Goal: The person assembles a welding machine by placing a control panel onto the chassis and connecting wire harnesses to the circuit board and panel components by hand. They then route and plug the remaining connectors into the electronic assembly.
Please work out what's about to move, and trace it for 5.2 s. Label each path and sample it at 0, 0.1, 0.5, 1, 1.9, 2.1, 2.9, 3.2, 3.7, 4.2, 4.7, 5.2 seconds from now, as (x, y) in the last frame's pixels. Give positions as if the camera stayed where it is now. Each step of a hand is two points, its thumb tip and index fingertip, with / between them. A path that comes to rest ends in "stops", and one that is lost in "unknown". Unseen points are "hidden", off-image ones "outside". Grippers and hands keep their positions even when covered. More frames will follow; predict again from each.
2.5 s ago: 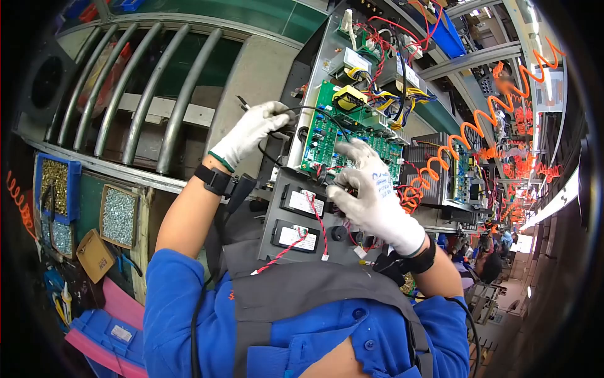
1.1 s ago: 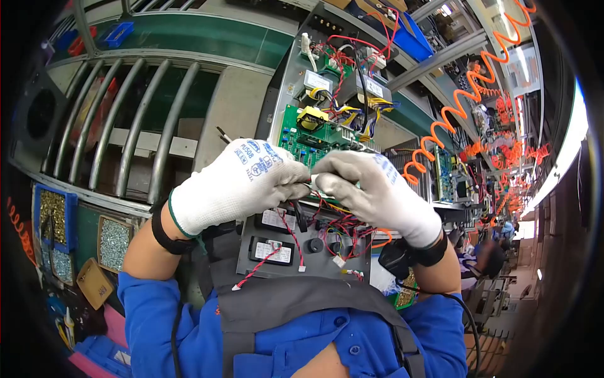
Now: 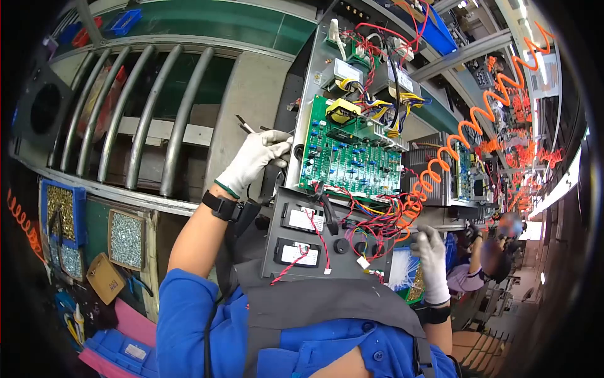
dark grey control panel: (330, 238) (329, 240) (330, 245) (329, 245) (327, 244) (325, 243) (320, 235) (328, 250) (362, 258) (334, 257) stops
black cable with white connector: (287, 138) (255, 196) (256, 188) (284, 149) (287, 152) (285, 151) (305, 179) (347, 190) (338, 292) (365, 252) (277, 140) (282, 117)
left hand: (290, 142)/(290, 141) (292, 152)/(293, 147) (292, 157)/(298, 151) (291, 153)/(303, 149) (293, 149)/(295, 130) (295, 157)/(292, 147) (273, 186)/(276, 161) (297, 192)/(311, 150) (366, 313)/(378, 300) (329, 249)/(338, 232) (259, 162)/(268, 155) (260, 141)/(272, 146)
right hand: (419, 232)/(418, 227) (409, 231)/(411, 220) (396, 225)/(401, 211) (396, 222)/(400, 208) (402, 228)/(404, 211) (402, 229)/(404, 210) (388, 266)/(386, 255) (397, 260)/(389, 252) (404, 265)/(417, 233) (378, 276)/(371, 242) (352, 260)/(349, 229) (322, 244)/(329, 216)

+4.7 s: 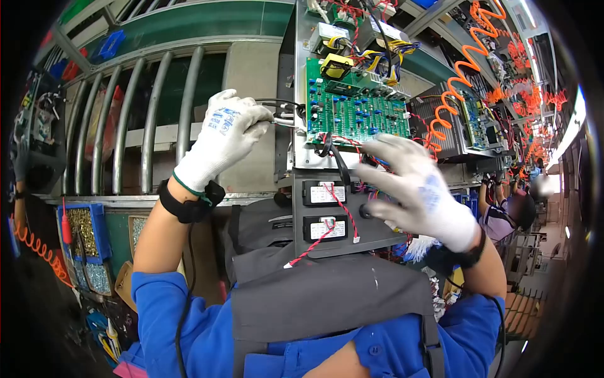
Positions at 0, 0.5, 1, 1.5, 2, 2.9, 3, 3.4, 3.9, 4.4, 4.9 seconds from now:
black cable with white connector: (276, 101) (276, 80) (286, 97) (282, 106) (281, 110) (297, 112) (298, 124) (363, 153) (341, 159) (343, 165) (349, 176)
left hand: (262, 125)/(270, 118) (260, 106)/(273, 108) (284, 128)/(297, 125) (302, 147)/(303, 138) (307, 153)/(304, 127) (301, 134)/(300, 128) (289, 117)/(285, 113) (293, 142)/(283, 141) (295, 197)/(285, 194) (287, 174)/(281, 161) (297, 134)/(299, 125)
right hand: (374, 204)/(363, 169) (340, 195)/(342, 164) (334, 172)/(335, 152) (347, 159)/(333, 153) (332, 156)/(329, 146) (343, 169)/(352, 156) (352, 170)/(359, 157) (396, 179)/(389, 169) (361, 219)/(358, 204) (360, 235)/(360, 223) (384, 255)/(380, 248)

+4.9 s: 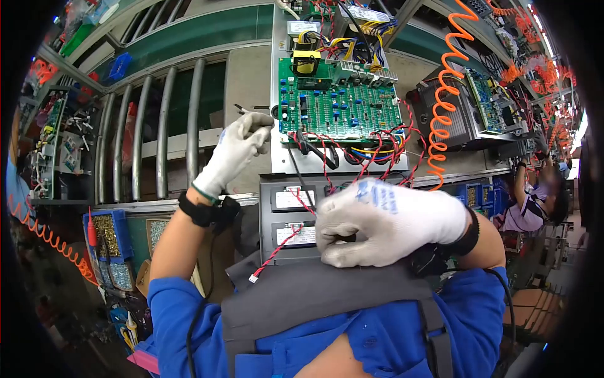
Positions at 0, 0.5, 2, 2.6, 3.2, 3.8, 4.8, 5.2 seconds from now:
dark grey control panel: (326, 219) (326, 219) (326, 219) (346, 213) (343, 213) (354, 209) (350, 202) (347, 195)
black cable with white connector: (298, 174) (321, 122) (300, 148) stops
multicolored wire harness with white connector: (370, 205) (370, 205) (370, 205) (370, 205) (375, 167) (366, 148) (357, 157) (355, 153)
left hand: (271, 135)/(276, 126) (310, 138)/(313, 129) (258, 145)/(254, 133) (266, 187)/(250, 168) (278, 191)/(258, 173) (339, 163)/(330, 159) (254, 213)/(286, 180) (258, 216)/(282, 176)
right hand: (336, 258)/(333, 250) (347, 111)/(346, 105) (386, 119)/(378, 102) (426, 209)/(414, 214) (397, 158)/(393, 152) (384, 140)/(376, 125) (361, 134)/(363, 130) (358, 128)/(362, 127)

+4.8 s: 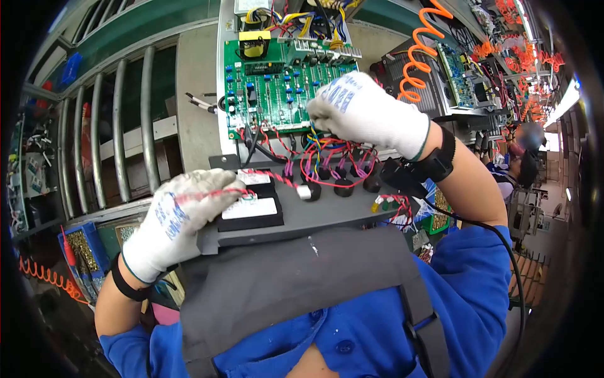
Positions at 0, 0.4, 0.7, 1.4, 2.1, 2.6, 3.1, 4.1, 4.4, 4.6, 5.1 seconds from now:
dark grey control panel: (310, 204) (306, 196) (306, 187) (313, 197) (312, 206) stops
long red-black twisted wire harness: (400, 206) (400, 206) (400, 206) (400, 206) (429, 168) (429, 157) (429, 157) (455, 155) (466, 154) (458, 160) (372, 128)
left hand: (210, 226)/(238, 189) (215, 229)/(233, 185) (206, 217)/(238, 172) (209, 225)/(239, 184) (175, 190)/(206, 161) (258, 163)/(270, 146) (203, 148)/(220, 128) unknown
right hand: (319, 123)/(322, 118) (316, 117)/(320, 114) (313, 122)/(318, 110) (435, 203)/(428, 153) (433, 141)/(410, 88) (451, 101)/(432, 71) (467, 91)/(461, 83) unknown

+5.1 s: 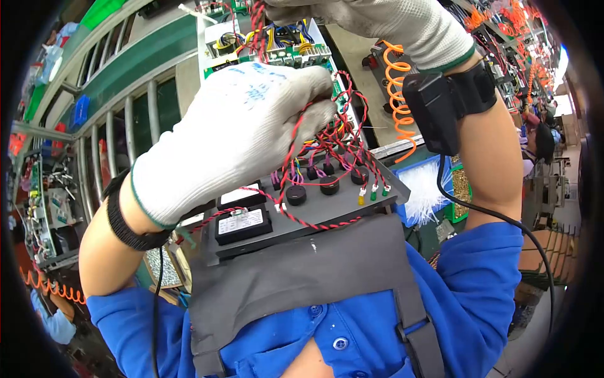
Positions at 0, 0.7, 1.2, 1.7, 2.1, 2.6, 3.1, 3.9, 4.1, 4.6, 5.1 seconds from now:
black cable with white connector: (231, 162) (231, 162) (239, 159) (239, 158) (243, 158) (232, 149) (223, 150) (223, 150) hidden hidden hidden
long red-black twisted wire harness: (307, 118) (360, 134) (380, 128) (389, 125) (409, 155) (427, 155) (404, 175) (397, 180) (408, 177) (345, 182) (397, 207)
short red twisted wire with white connector: (263, 193) (263, 193) (263, 193) (263, 193) (263, 193) (263, 193) (263, 193) (274, 203) (264, 164) (241, 173) (251, 172)
left hand: (322, 110)/(314, 95) (191, 112)/(201, 75) (227, 181)/(235, 170) (216, 173)/(225, 161) (232, 157)/(238, 148) (220, 126)/(227, 117) (185, 122)/(192, 112) (254, 208)/(274, 187) (254, 171)/(256, 169) (249, 144)/(254, 137) (261, 135)/(256, 132)
right hand: outside (336, 73)/(319, 84) (329, 43)/(314, 66) (356, 36)/(334, 54) (368, 104)/(351, 124) (398, 96)/(382, 106) (394, 101)/(382, 112) (369, 113)/(357, 120) (328, 126)/(325, 130) (259, 141)/(276, 151) (396, 197)/(386, 186)

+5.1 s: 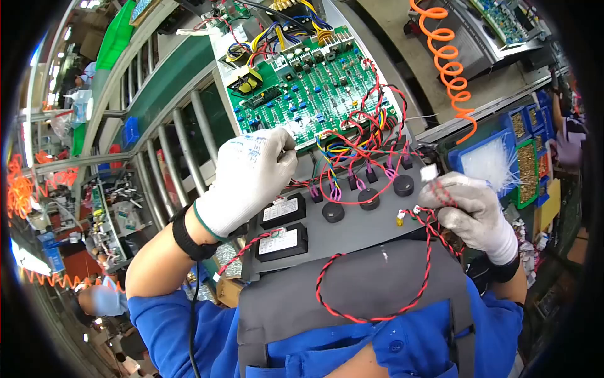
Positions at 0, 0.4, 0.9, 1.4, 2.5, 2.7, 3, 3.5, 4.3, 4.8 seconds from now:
dark grey control panel: (334, 221) (348, 210) (350, 208) (343, 214) (343, 214) (343, 212) (345, 206) (344, 198) (341, 214) (341, 214)
long red-black twisted wire harness: (436, 232) (445, 216) (447, 213) (462, 183) (447, 222) (442, 222) (444, 214) (447, 201) (484, 207) (355, 179)
short red twisted wire with white connector: (287, 187) (294, 181) (292, 184) (287, 174) stops
short red twisted wire with white connector: (245, 249) (245, 249) (245, 249) (275, 220) (276, 203) (275, 199) (272, 193) (269, 201) (276, 197) (276, 197)
left hand: (288, 152)/(285, 147) (301, 147)/(294, 143) (301, 148)/(296, 145) (263, 209)/(279, 201) (280, 157)/(281, 151) (281, 148)/(276, 140) (289, 146)/(284, 143) (291, 148)/(284, 147) (275, 99)/(282, 37) (226, 111)/(219, 96)
right hand: (438, 217)/(429, 201) (455, 194)/(443, 184) (454, 191)/(443, 182) (485, 70)/(468, 76) (455, 213)/(443, 179) (428, 216)/(429, 189) (453, 211)/(434, 185) (464, 196)/(434, 171) (470, 65)/(431, 71) (242, 104)/(242, 92)

